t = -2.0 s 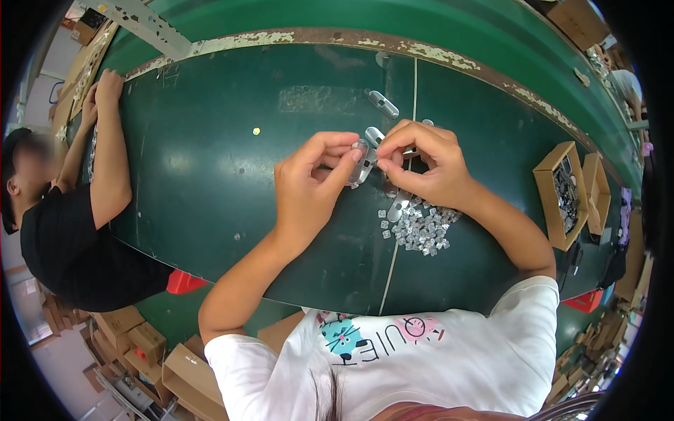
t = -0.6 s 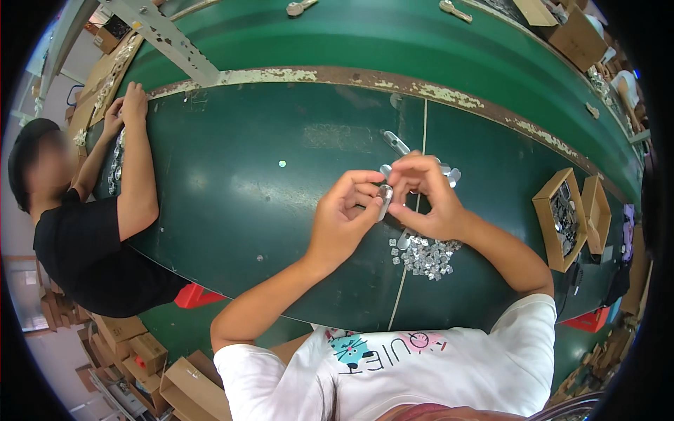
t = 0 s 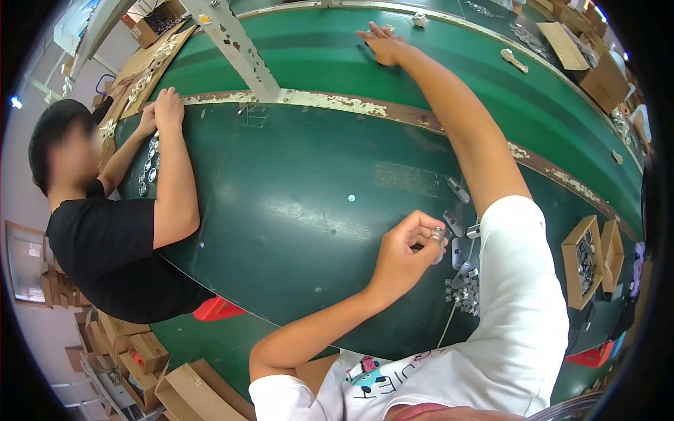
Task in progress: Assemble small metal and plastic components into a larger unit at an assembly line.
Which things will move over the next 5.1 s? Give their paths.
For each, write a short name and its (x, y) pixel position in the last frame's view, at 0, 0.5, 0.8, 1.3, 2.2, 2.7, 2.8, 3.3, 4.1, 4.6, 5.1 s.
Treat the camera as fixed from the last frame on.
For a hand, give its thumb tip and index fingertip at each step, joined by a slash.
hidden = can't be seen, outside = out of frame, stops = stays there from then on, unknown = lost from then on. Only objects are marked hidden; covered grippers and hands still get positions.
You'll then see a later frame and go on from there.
oval silver plate: (437, 243) (436, 245) (446, 255) hidden hidden hidden hidden hidden hidden hidden hidden
cream plastic fan housing: (383, 32) (431, 83) (477, 233) (465, 244) (470, 237) (477, 236) (479, 236) (475, 234) (474, 232) (472, 230) (477, 233)
left hand: (437, 239)/(439, 228) (433, 236)/(441, 224) (442, 250)/(449, 233) (443, 252)/(451, 243) (447, 253)/(435, 217) (445, 265)/(434, 253) (447, 270)/(433, 256) (453, 269)/(443, 264) (459, 265)/(464, 232) (458, 268)/(464, 226) (455, 267)/(450, 263)
right hand: (378, 52)/(358, 32) (421, 59)/(421, 50) (454, 215)/(457, 197) (441, 231)/(449, 208) (458, 239)/(450, 216) (459, 239)/(452, 215) (459, 236)/(452, 214) (466, 230)/(463, 216) (469, 226)/(459, 192) (467, 222)/(454, 191) (476, 231)/(475, 197)

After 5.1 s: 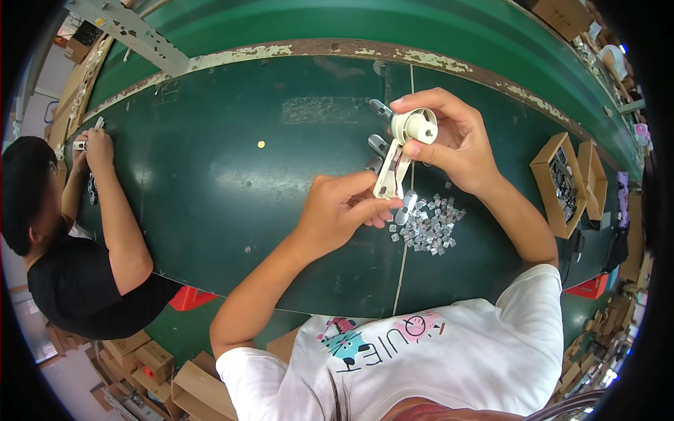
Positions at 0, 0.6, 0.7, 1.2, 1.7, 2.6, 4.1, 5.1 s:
cream plastic fan housing: (403, 151) (395, 146) (393, 87) hidden hidden (542, 34) stops
left hand: (395, 201)/(391, 197) (402, 204)/(389, 159) (393, 187)/(366, 142) (358, 161)/(360, 150) (354, 189)/(362, 168) (379, 199)/(373, 195) (367, 191)/(374, 184) (379, 185)/(383, 174)
right hand: (407, 151)/(396, 109) (397, 132)/(382, 101) (395, 72)/(389, 57) (385, 105)/(374, 84) (434, 142)/(432, 134) (437, 149)/(437, 140) (427, 148)/(429, 139) (435, 134)/(435, 130)

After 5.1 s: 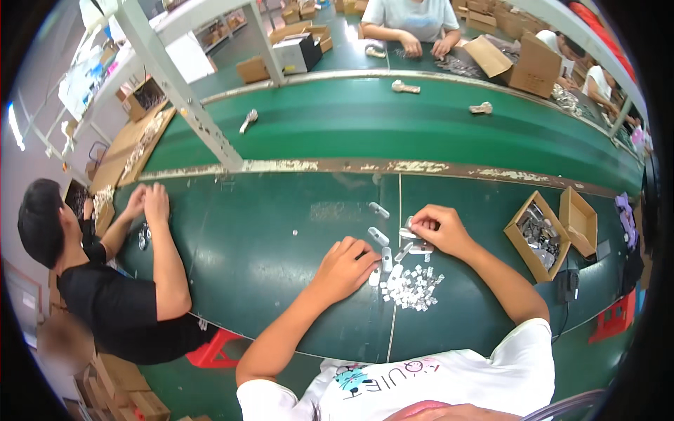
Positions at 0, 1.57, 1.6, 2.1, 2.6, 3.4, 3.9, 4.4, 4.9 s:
oval silver plate: (375, 275) (367, 261) (367, 261) (371, 260) (372, 261) (371, 261) (370, 260) (368, 261) hidden
cream plastic fan housing: (249, 120) (249, 120) (249, 120) (249, 120) (249, 120) (249, 120) (287, 133) (364, 229) (363, 241)
left hand: (374, 267)/(376, 259) (360, 255)/(357, 243) (361, 255)/(357, 242) (366, 254)/(367, 241) (369, 262)/(368, 249) (369, 260)/(373, 248) (367, 256)/(368, 246) (364, 259)/(369, 249) (367, 257)/(375, 251)
right hand: (415, 227)/(416, 224) (379, 260)/(375, 252) (379, 260)/(375, 253) (384, 258)/(375, 255) (379, 260)/(376, 254) (302, 127)/(320, 109) (308, 114)/(324, 105) (371, 231)/(369, 211) (363, 246)/(368, 226)

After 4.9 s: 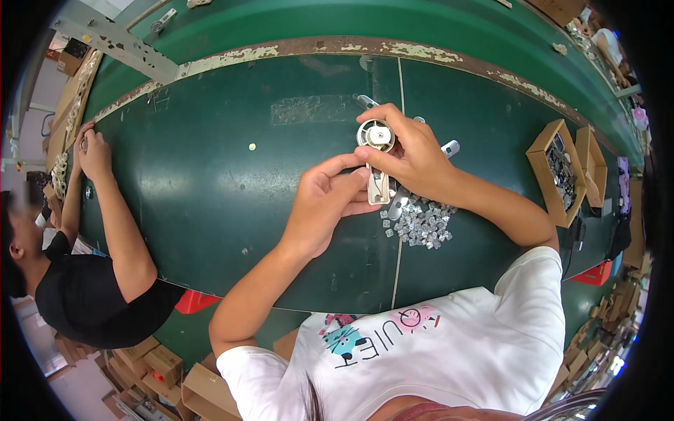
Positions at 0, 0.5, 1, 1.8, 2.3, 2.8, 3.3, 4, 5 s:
cream plastic fan housing: (377, 160) (367, 155) (371, 166) (357, 171) (371, 170) (369, 149) outside stops
oval silver plate: (369, 142) (369, 142) (369, 142) (369, 142) (369, 142) (369, 142) (369, 142) (376, 171) (377, 165)
left hand: (365, 171)/(374, 159) (365, 171)/(366, 167) (372, 176)/(364, 171) (390, 205)/(358, 184) (399, 202)/(375, 187) (381, 190)/(371, 156) (374, 181)/(379, 163) (354, 184)/(365, 165) (373, 173)/(371, 159)
right hand: (358, 154)/(365, 124) (374, 156)/(346, 115) (378, 160)/(369, 143) (387, 149)/(392, 127) (392, 147)/(394, 125) (373, 134)/(359, 102) (354, 28)/(363, 4) (401, 157)/(399, 151) (388, 174)/(389, 165)

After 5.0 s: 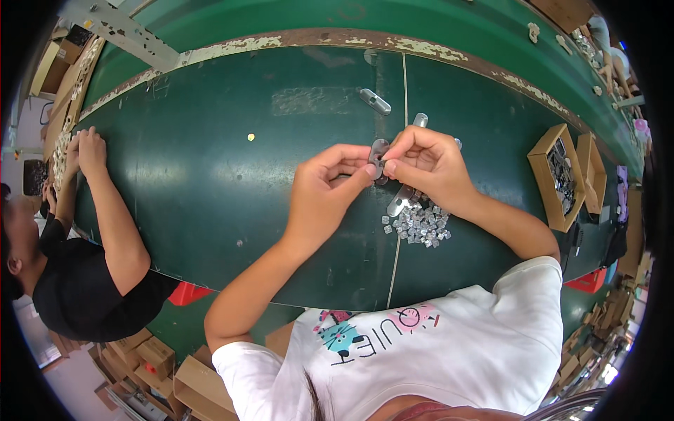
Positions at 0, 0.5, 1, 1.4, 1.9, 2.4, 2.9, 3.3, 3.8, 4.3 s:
cream plastic fan housing: hidden hidden hidden outside outside (399, 145) (387, 154) (376, 142) (379, 149) outside
left hand: (374, 168)/(372, 153) (381, 178)/(378, 168) (379, 172)/(374, 168) (379, 179)/(375, 176) (360, 157)/(368, 148) (367, 166)/(385, 160) (378, 177)/(386, 165) (369, 165)/(374, 154) (370, 172)/(367, 166) (366, 166)/(378, 151)
right hand: (389, 169)/(390, 160) (388, 172)/(397, 166) (387, 171)/(390, 162) outside outside (368, 135)/(377, 123) (365, 148)/(354, 121) (372, 140)/(360, 126) (377, 150)/(366, 138) outside

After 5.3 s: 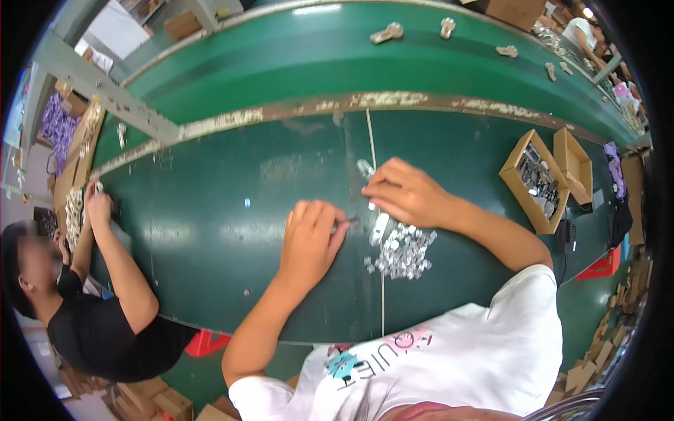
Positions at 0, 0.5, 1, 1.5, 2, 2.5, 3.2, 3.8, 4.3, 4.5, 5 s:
oval silver plate: (349, 222) (268, 181) (298, 187) (318, 194) (322, 198) (317, 193) (324, 200) (323, 194) (319, 201) (321, 211) (333, 207)
left hand: (343, 227)/(340, 218) (264, 180)/(258, 173) (296, 189)/(291, 180) (315, 197)/(318, 184) (322, 200)/(320, 183) (329, 205)/(322, 180) (319, 198)/(314, 183) (325, 202)/(322, 179) (316, 207)/(319, 187) (311, 204)/(307, 182) (331, 204)/(333, 193)
right hand: (378, 203)/(370, 191) (363, 209)/(354, 200) (332, 230)/(334, 223) (334, 193)/(329, 183) (335, 199)/(328, 190) (336, 199)/(331, 192) (340, 195)/(333, 188) (336, 202)/(337, 194) (325, 215)/(332, 202) (322, 217)/(324, 207) (276, 124)/(274, 114)

